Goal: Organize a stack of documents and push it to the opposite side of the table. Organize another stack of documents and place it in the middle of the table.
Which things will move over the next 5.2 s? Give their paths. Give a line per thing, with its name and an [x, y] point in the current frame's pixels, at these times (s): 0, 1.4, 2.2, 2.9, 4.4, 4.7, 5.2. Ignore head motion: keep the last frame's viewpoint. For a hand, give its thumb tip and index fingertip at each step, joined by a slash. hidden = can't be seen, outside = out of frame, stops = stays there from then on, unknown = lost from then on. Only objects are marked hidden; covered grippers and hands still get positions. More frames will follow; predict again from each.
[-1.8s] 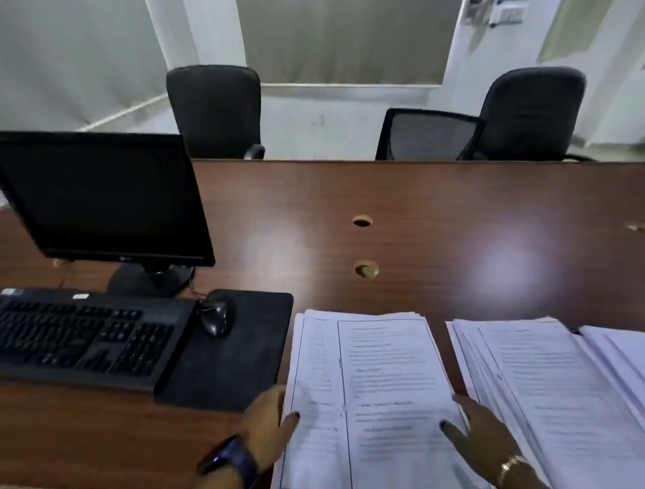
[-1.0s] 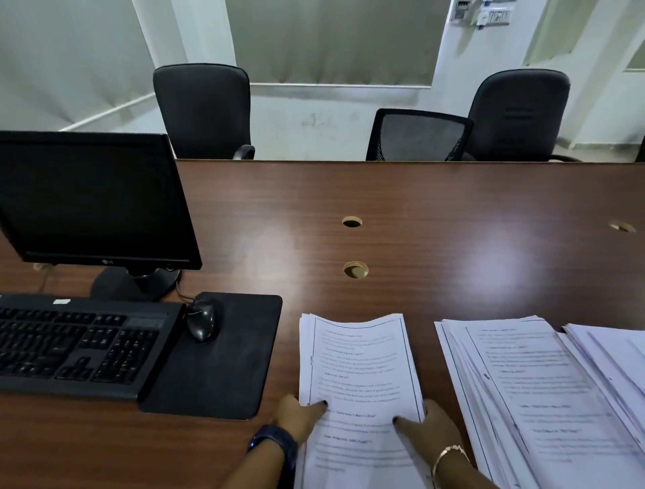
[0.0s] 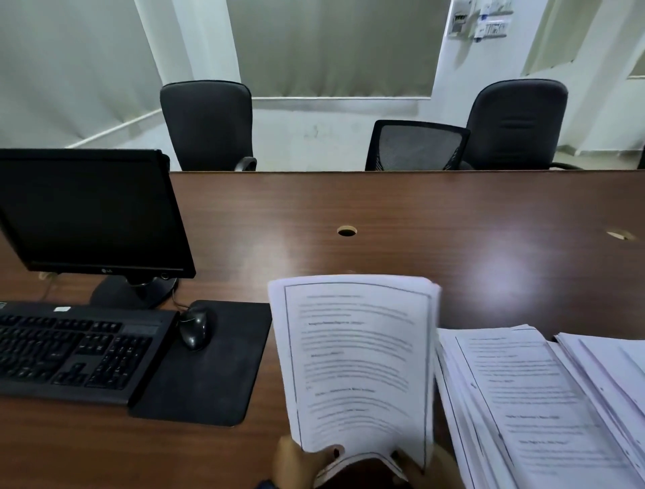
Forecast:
stack of printed pages with border: [358, 373] [320, 214] [318, 205] stops
stack of printed pages with border: [529, 405] hidden hidden [523, 409] [528, 359] [573, 413] outside
left hand: [337, 447]/[317, 416] [295, 230]/[295, 225] [314, 254]/[297, 240] [403, 369]/[353, 343] [444, 381]/[439, 356] [471, 408]/[442, 370] [517, 381]/[472, 346]
right hand: [396, 455]/[395, 443] [343, 229]/[348, 224] [342, 241]/[355, 229] [511, 362]/[519, 341] [518, 380]/[526, 369] [555, 429]/[545, 382] [588, 396]/[586, 376]

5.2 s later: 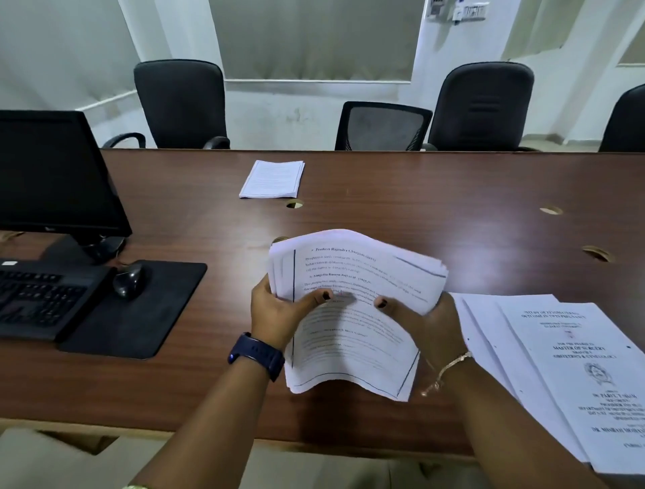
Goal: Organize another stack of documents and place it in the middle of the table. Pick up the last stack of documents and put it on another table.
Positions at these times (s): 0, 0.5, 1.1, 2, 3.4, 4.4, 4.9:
stack of printed pages with border: [353, 313] [351, 314] [287, 316] [243, 280] [273, 284] stops
stack of documents with thesis title page: [564, 373] [564, 373] [564, 373] [564, 373] [543, 367] [498, 294] [188, 334]
left hand: [334, 296]/[308, 271] [326, 355]/[312, 338] [270, 366]/[245, 339] [224, 314]/[193, 284] [494, 356]/[473, 357] [443, 347]/[443, 350] [183, 404]/[177, 397]
right hand: [377, 302]/[385, 290] [367, 364]/[373, 342] [310, 359]/[331, 341] [259, 294]/[300, 283] [561, 397]/[574, 356] [505, 341]/[501, 329] [258, 365]/[253, 353]

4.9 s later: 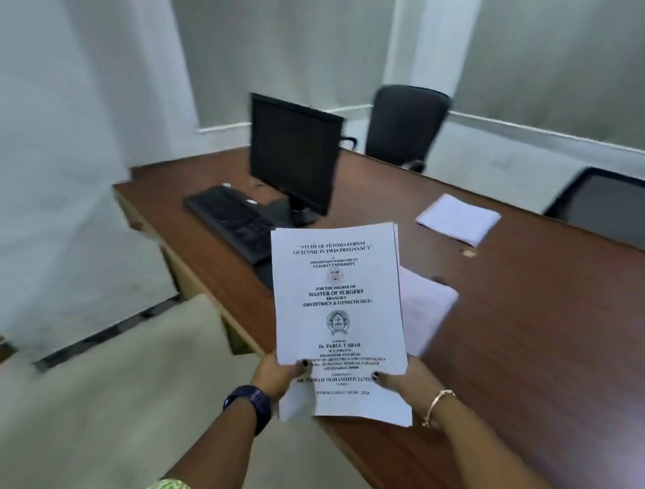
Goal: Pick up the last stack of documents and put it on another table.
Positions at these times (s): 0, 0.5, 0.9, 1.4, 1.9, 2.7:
stack of documents with thesis title page: [340, 318] [109, 281] [56, 265] [50, 207] [165, 178] [187, 197]
left hand: [307, 367]/[303, 358] [58, 333]/[61, 325] [13, 293]/[10, 292] [8, 223]/[3, 217] [117, 170]/[122, 165] [147, 183]/[152, 181]
right hand: [374, 380]/[372, 366] [144, 313]/[143, 308] [88, 277]/[89, 275] [73, 217]/[74, 216] [145, 187]/[152, 188] [157, 196]/[168, 204]

